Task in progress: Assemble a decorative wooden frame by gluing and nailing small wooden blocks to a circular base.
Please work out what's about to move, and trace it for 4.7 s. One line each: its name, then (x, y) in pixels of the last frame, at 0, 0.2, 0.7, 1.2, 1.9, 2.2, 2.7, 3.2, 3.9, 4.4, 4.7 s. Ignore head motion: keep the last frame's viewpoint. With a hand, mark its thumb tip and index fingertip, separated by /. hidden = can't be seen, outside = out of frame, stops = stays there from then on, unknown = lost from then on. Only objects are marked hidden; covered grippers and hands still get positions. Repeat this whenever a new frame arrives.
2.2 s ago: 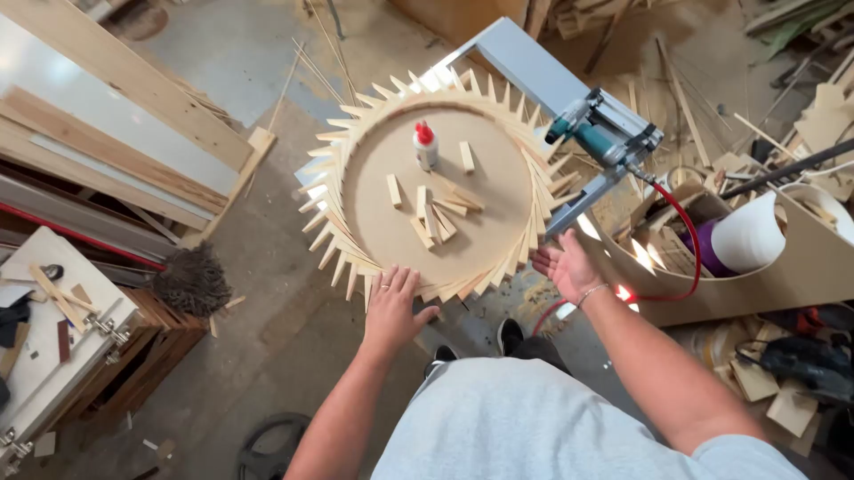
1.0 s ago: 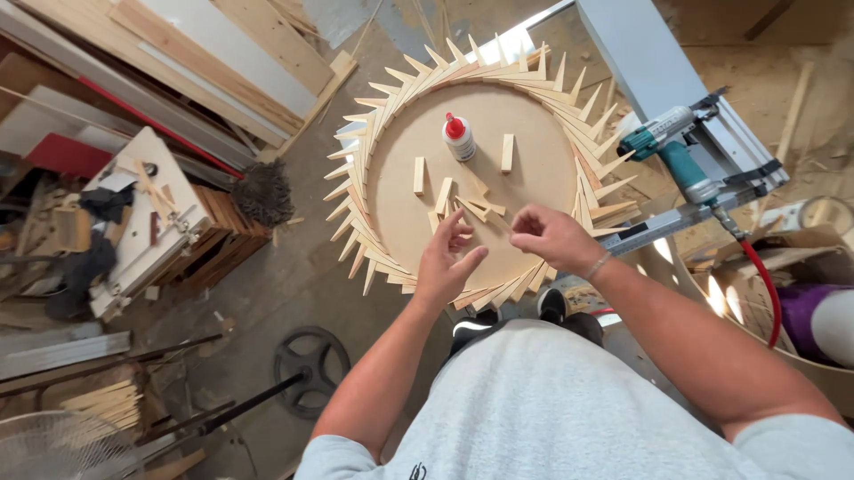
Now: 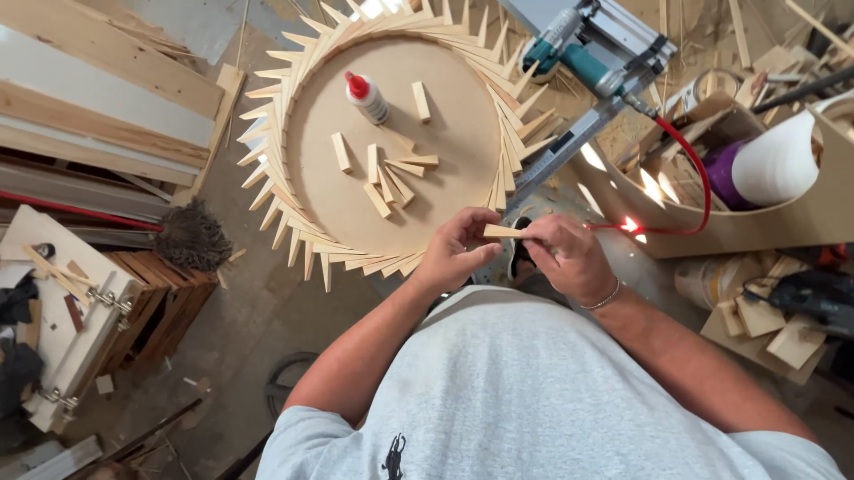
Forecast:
teal and silver nail gun: (574, 56) (574, 56) (574, 56) (574, 56) (574, 56) (574, 56) (574, 56) (570, 51) (634, 204) (552, 258) (552, 256)
small wooden wedge: (506, 232) (520, 234) (532, 224) (537, 190) (536, 177) stops
left hand: (501, 247)/(498, 215) (513, 248)/(511, 223) (530, 230)/(532, 214) (505, 175)/(493, 160) (518, 174)/(498, 170) (520, 174)/(498, 170) (521, 173)/(498, 169) (519, 173)/(500, 173) stops
right hand: (526, 238)/(521, 233) (546, 232)/(539, 232) (545, 216)/(538, 217) (536, 186)/(540, 187) (530, 175)/(534, 179) (527, 176)/(524, 182) (511, 180)/(515, 196) (563, 83)/(590, 44) (608, 204)/(633, 197) (545, 252)/(542, 246) (551, 254)/(536, 255)

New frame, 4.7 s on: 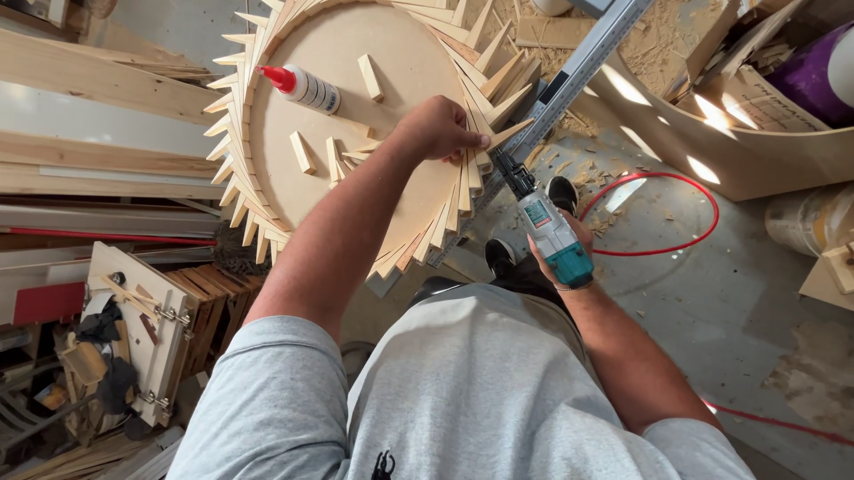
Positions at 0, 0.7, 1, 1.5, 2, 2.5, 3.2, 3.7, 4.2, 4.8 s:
teal and silver nail gun: (550, 233) (545, 230) (580, 245) (627, 218) outside outside outside stops
small wooden wedge: (508, 133) (507, 136) (511, 136) (506, 110) stops
small wooden wedge: (364, 157) (364, 157) (364, 157) (364, 157) (364, 157) (364, 157) (490, 189) (502, 176) (515, 164) (518, 165)
left hand: (485, 145)/(464, 148) (488, 148)/(462, 147) (484, 145)/(463, 151) (442, 206)/(438, 194) (405, 206)/(404, 209) (395, 189)/(379, 180) (462, 197)/(459, 173) (482, 185)/(477, 167) (462, 161)/(453, 154) (476, 164)/(457, 162)
right hand: (549, 231)/(532, 235) (523, 231)/(534, 232) (543, 258)/(559, 247) (590, 225)/(618, 220) (586, 6)/outside outside (510, 174)/(496, 181) (515, 163)/(513, 171) (520, 153)/(524, 163) (489, 162)/(490, 172)

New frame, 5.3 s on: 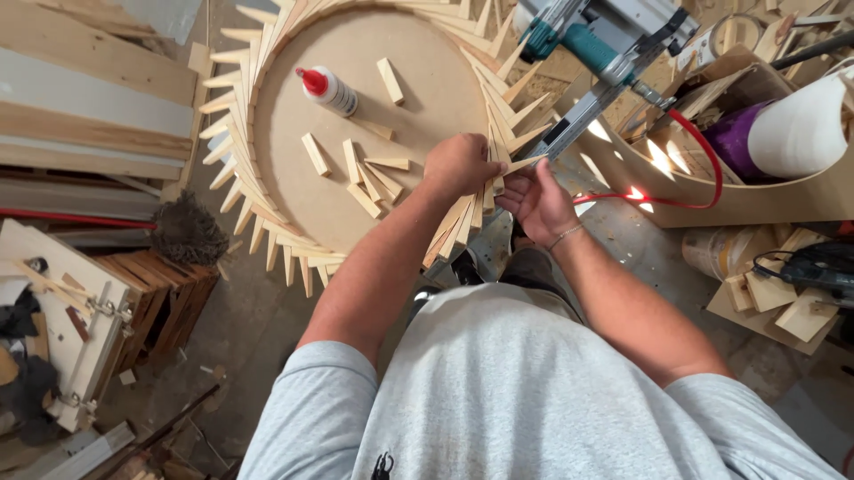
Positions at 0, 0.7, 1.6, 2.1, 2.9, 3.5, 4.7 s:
teal and silver nail gun: (579, 40) (558, 29) (534, 253) (541, 248) (535, 245) (636, 63) (568, 41)
left hand: (502, 169)/(481, 167) (504, 170)/(481, 170) (504, 165)/(478, 166) (499, 164)/(475, 164) (500, 163)/(478, 164) (465, 242)/(444, 210) (428, 296)/(404, 290)
right hand: (546, 160)/(517, 173) (570, 57)/(587, 25) (560, 231)/(551, 235) (538, 236)/(541, 234) (527, 244)/(538, 234) (624, 97)/(678, 41) (581, 74)/(611, 29)

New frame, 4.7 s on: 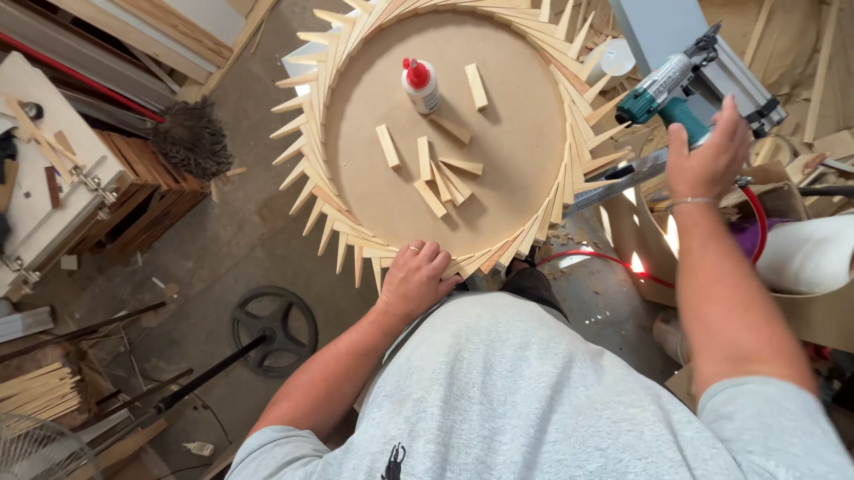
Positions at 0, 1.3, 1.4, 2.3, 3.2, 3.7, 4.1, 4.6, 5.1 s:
round wooden frame with spiked rim: (447, 133) (447, 133) (447, 133) (466, 142) stops
small wooden wedge: (462, 165) (462, 165) (462, 165) (500, 186) (608, 266) (599, 251) (611, 250) (601, 227) (614, 221)
left hand: (460, 279)/(440, 267) (308, 212)/(313, 212) (308, 220)/(311, 219) (374, 217)/(327, 182) (423, 233)/(390, 186) (592, 262)/(593, 241) (602, 263)/(612, 246) (584, 210)/(572, 212) (603, 219)/(572, 216)
right hand: (678, 128)/(728, 98) (592, 215)/(612, 211) (542, 225)/(559, 209) (508, 201)/(507, 182) (611, 267)/(623, 254) (608, 255)/(608, 244) (596, 252)/(591, 249) (598, 227)/(600, 226) (596, 221)/(593, 221)

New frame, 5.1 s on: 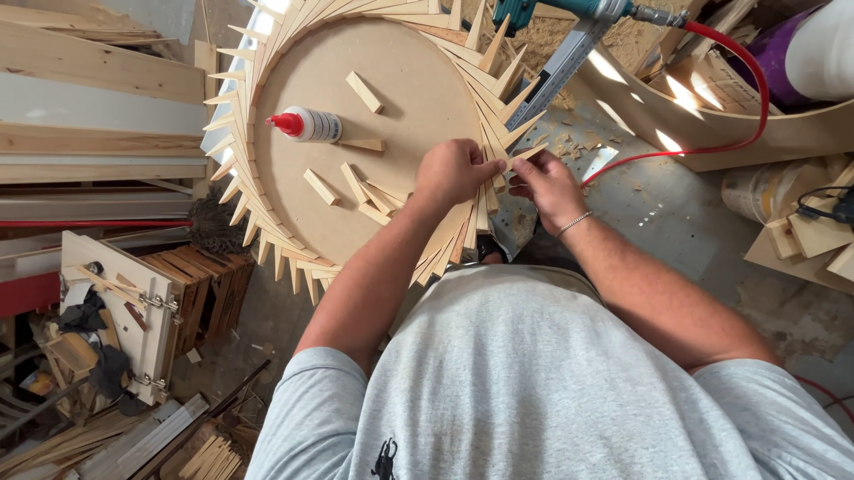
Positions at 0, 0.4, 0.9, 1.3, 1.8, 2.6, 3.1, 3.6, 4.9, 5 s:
teal and silver nail gun: (554, 7) (554, 7) (554, 7) (554, 7) outside (641, 213) (549, 257) (547, 251) (603, 215) (626, 181)
right hand: (517, 159)/(520, 158) (509, 162)/(507, 170) (508, 162)/(510, 177) (517, 205)/(528, 197) (542, 16)/outside (619, 181)/(627, 169) (544, 254)/(547, 231) (543, 249)/(545, 228) (583, 231)/(604, 227) (605, 213)/(647, 172)

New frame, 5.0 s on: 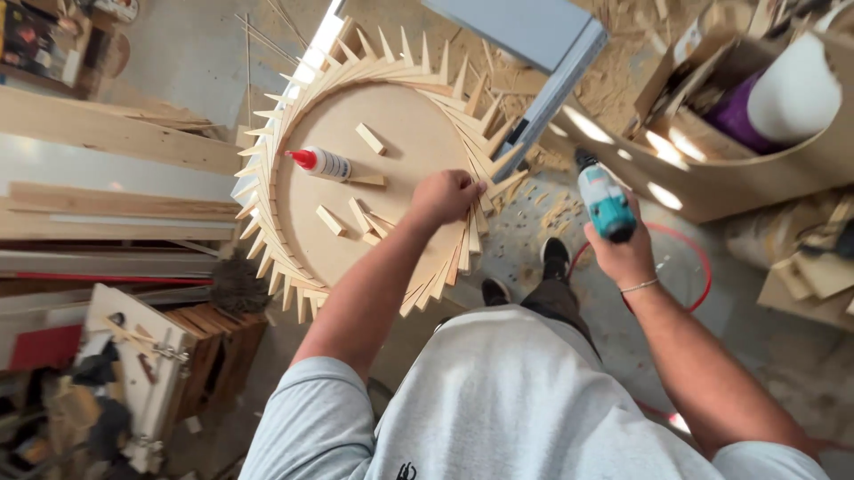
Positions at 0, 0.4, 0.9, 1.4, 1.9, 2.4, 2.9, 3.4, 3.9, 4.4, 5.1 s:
teal and silver nail gun: (604, 200) (566, 43) (515, 34) (513, 37) (524, 46) stops
small wooden wedge: (388, 233) (388, 233) (388, 233) (388, 233) (388, 233) (387, 232) (432, 238) (474, 216) (494, 207) (478, 169) (487, 159)
small wooden wedge: hidden hidden hidden (401, 221) (401, 221) (425, 209) (503, 244) (501, 230) (514, 207) (543, 189) (547, 189)
left hand: (484, 184)/(468, 201) (493, 189)/(472, 199) (483, 177)/(469, 195) (474, 220)/(463, 209) (383, 234)/(363, 237) (378, 262)/(364, 263) (420, 262)/(422, 251) (455, 218)/(480, 221) (484, 202)/(483, 198) (475, 168)/(467, 169) (479, 151)/(475, 178)
right hand: (587, 226)/(621, 187) (573, 73)/(579, 7) (538, 46)/(513, 10) (522, 74)/(525, 11) (407, 243)/(389, 226) (416, 226)/(407, 220) (495, 268)/(487, 255) (483, 243)/(480, 235) (495, 222)/(503, 218) (524, 200)/(530, 199) (530, 198)/(535, 199)

